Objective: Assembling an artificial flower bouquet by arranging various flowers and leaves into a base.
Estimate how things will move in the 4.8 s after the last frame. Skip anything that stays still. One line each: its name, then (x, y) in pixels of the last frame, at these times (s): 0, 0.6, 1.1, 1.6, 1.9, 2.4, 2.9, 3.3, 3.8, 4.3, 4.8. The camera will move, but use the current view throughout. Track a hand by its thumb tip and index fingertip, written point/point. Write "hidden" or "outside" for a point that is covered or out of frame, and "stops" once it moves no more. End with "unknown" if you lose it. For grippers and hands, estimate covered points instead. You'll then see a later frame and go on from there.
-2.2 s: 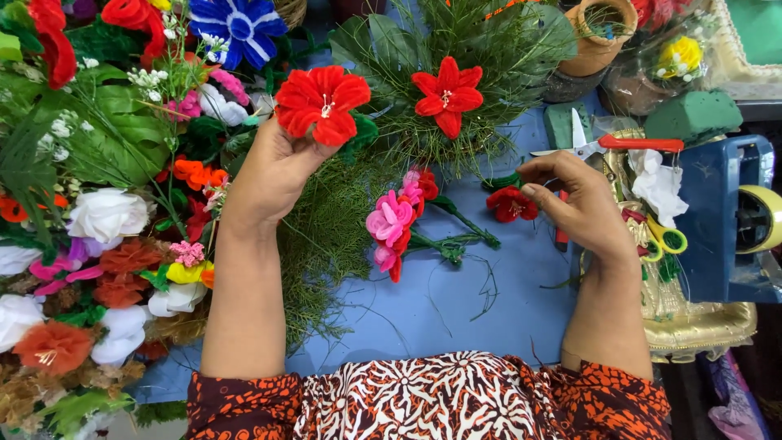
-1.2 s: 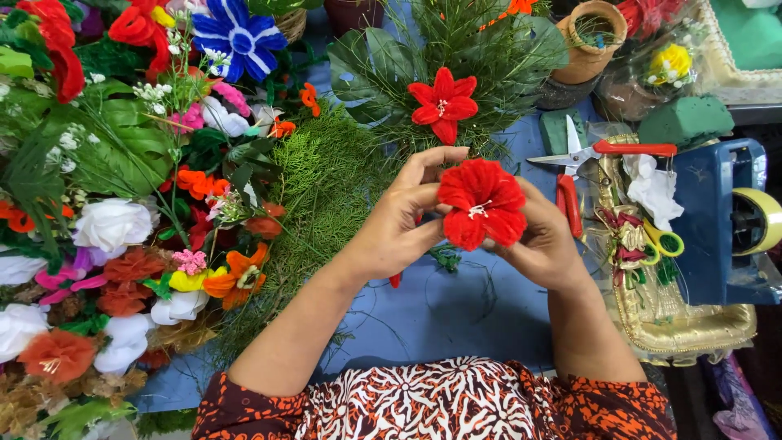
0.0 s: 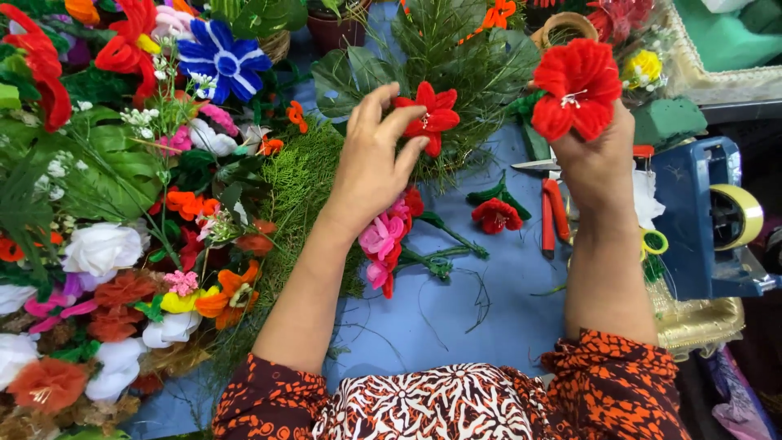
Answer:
large ruffled red flower: (575, 90) (662, 88) (551, 102) (528, 95) (528, 96) (522, 96) (523, 97) (554, 96) (553, 99) (544, 103) (541, 106)
left hand: (424, 137)/(423, 109) (422, 145)/(419, 113) (415, 121)/(412, 96) (419, 124)/(423, 101) (439, 124)/(438, 95) (433, 126)/(433, 99) (425, 121)/(425, 91) (435, 120)/(432, 95) (472, 141)/(491, 108) (456, 140)/(486, 118) (456, 133)/(482, 117)
right hand: (537, 107)/(543, 82) (588, 108)/(604, 78) (514, 124)/(514, 102) (500, 114)/(499, 95) (498, 112)/(502, 95) (495, 113)/(503, 87) (503, 113)/(495, 101) (524, 115)/(522, 94) (511, 121)/(510, 105) (502, 127)/(507, 115) (497, 131)/(502, 115)

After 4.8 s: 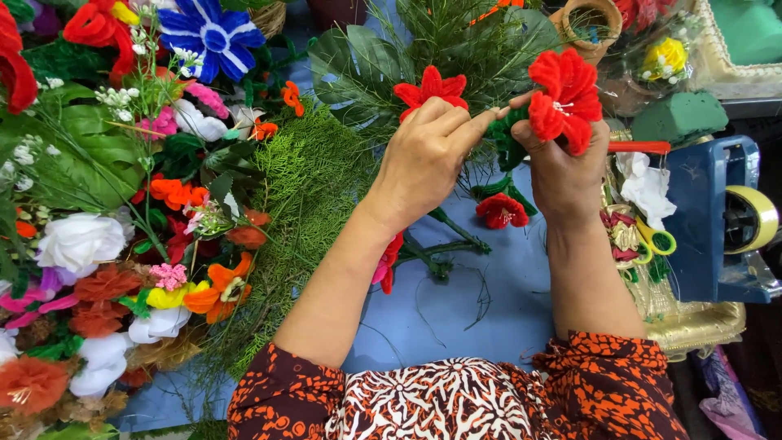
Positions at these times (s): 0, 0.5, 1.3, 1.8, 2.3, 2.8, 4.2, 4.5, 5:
large ruffled red flower: (565, 99) (580, 79) (525, 94) (506, 100) (495, 100) (503, 103) (487, 105) stops
left hand: (467, 125)/(497, 108) (482, 142)/(482, 94) (432, 113)/(434, 82) (431, 116)/(433, 81) (428, 113)/(430, 79) (426, 112)/(421, 67) (425, 118)/(424, 106) stops
right hand: (514, 125)/(520, 107) (537, 113)/(544, 87) (494, 105)/(505, 82) (477, 110)/(491, 90) (468, 109)/(484, 81) (474, 113)/(490, 85) (459, 112)/(473, 102) (458, 117)/(475, 98) (466, 114)/(526, 70)

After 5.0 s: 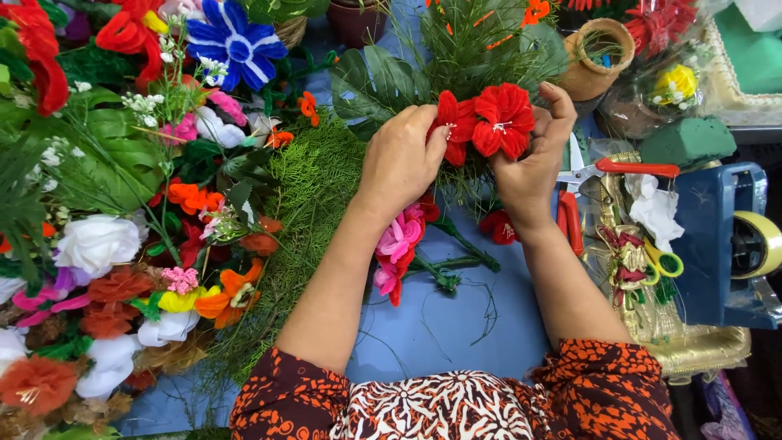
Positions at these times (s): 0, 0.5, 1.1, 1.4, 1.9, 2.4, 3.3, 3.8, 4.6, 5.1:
red flower with green leaves: (497, 227) (497, 227) (497, 227) (497, 227) (497, 227) (497, 227) (497, 227) (497, 227) (527, 257) (505, 216)
left hand: (443, 133)/(438, 119) (442, 134)/(439, 122) (444, 135)/(441, 121) (445, 136)/(441, 120) (442, 125)/(436, 98) (435, 127)/(432, 108) (288, 58)/(280, 26) (394, 121)/(406, 106) (505, 247)/(517, 243) (499, 195)/(520, 185)
right hand: (482, 130)/(543, 90) (480, 126)/(531, 89) (480, 129)/(521, 96) (478, 130)/(518, 95) (495, 163)/(542, 68) (520, 139)/(525, 119) (750, 146)/(726, 126) (670, 179)/(667, 155) (657, 177)/(662, 152) (583, 247)/(561, 178)

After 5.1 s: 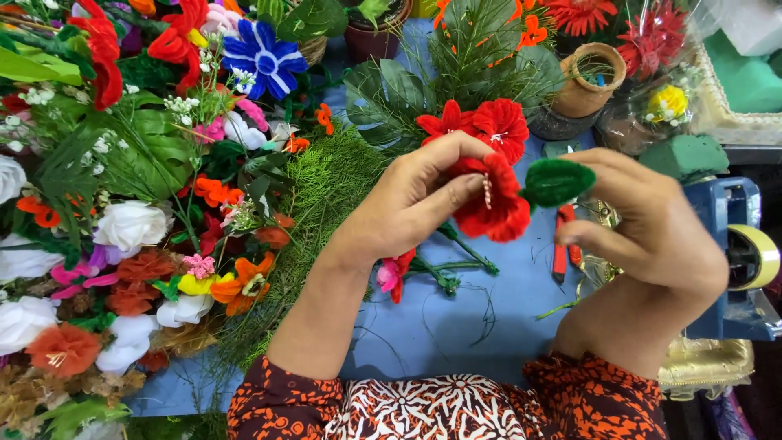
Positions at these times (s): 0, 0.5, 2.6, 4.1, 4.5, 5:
red flower with green leaves: (489, 198) (493, 149) (470, 165) (492, 153) (508, 151) (547, 134)
long-stemmed red star flower: (103, 55) (103, 55) (103, 55) hidden (25, 55) outside
left hand: (484, 181)/(504, 174) (475, 159)/(486, 135) outside unknown
right hand: (565, 236)/(547, 176) (514, 177)/(524, 175) (510, 161)/(505, 153) (552, 153)/(540, 158) (569, 150)/(563, 169) (591, 141)/(587, 160)

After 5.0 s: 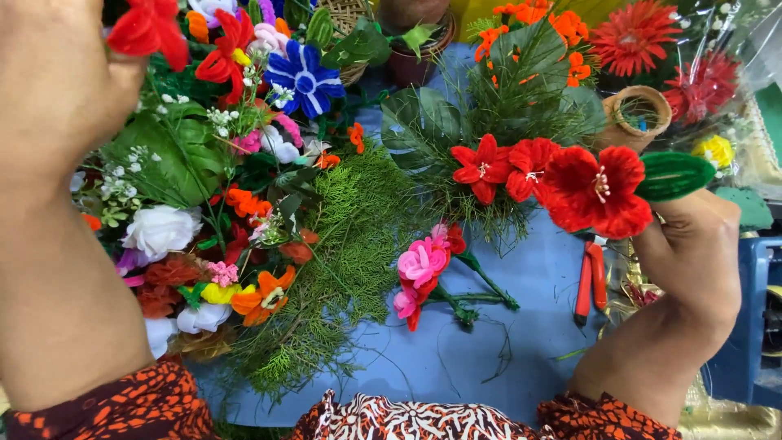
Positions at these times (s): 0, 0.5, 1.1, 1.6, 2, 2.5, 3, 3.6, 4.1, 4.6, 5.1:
red flower with green leaves: (599, 191) (586, 206) (517, 266) (506, 287) stops
long-stemmed red star flower: (149, 27) (274, 43) (248, 45) (288, 97) (278, 106) (270, 129) (304, 148) (391, 167) (422, 204) (444, 204) (284, 268)
light green monstera leaf: (174, 153) hidden hidden hidden hidden hidden (257, 64) (301, 96) (334, 120) (334, 138) (260, 126)
yellow-orange ruffled flower: hidden outside (115, 18) (107, 47) (110, 82) (87, 88) (181, 81) (227, 121) (233, 126) (200, 121) (159, 160)
left hand: (124, 47)/(106, 31) (260, 63)/(269, 11) (235, 67)/(231, 43) (257, 130)/(276, 96) (270, 133)/(255, 95) (273, 151)/(236, 90) (274, 147)/(264, 95) (294, 169)/(203, 59) (231, 136)/(236, 71) (197, 138)/(199, 64) (180, 134)/(175, 77)
right hand: (640, 196)/(633, 215) (614, 206)/(603, 208) (564, 260)/(548, 242) (565, 255)/(548, 236) (456, 223)/(452, 156) (249, 165)/(254, 79) (328, 125)/(299, 81) (408, 152)/(389, 135) (443, 192)/(432, 175) (460, 189)/(451, 178) (311, 251)/(294, 251)

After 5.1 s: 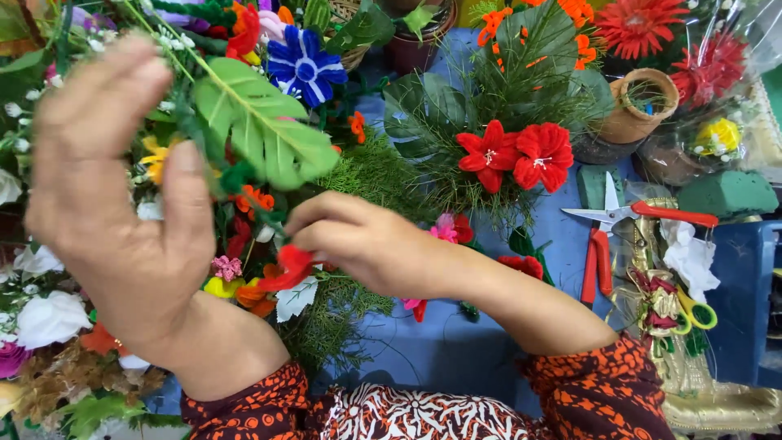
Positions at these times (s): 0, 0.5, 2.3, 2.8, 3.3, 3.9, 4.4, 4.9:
red flower with green leaves: (523, 268) (523, 268) (524, 274) (562, 274) (676, 247) (667, 213) (592, 204) (521, 189)
long-stemmed red star flower: (288, 266) (254, 245) (303, 231) stops
red flower with yellow center: (243, 37) (243, 37) hidden (370, 138) (368, 220) stops
light green monstera leaf: (262, 120) hidden hidden (167, 129) stops
yellow-orange ruffled flower: (159, 159) hidden hidden (256, 198) stops
left hand: (180, 130)/(172, 68) outside unknown
right hand: (316, 249)/(299, 249) (305, 235)/(272, 230) (530, 284)/(534, 259) (573, 266)/(559, 255) (700, 231)/(685, 205) (683, 196)/(682, 172) (595, 187)/(595, 162) (582, 179)/(552, 169)

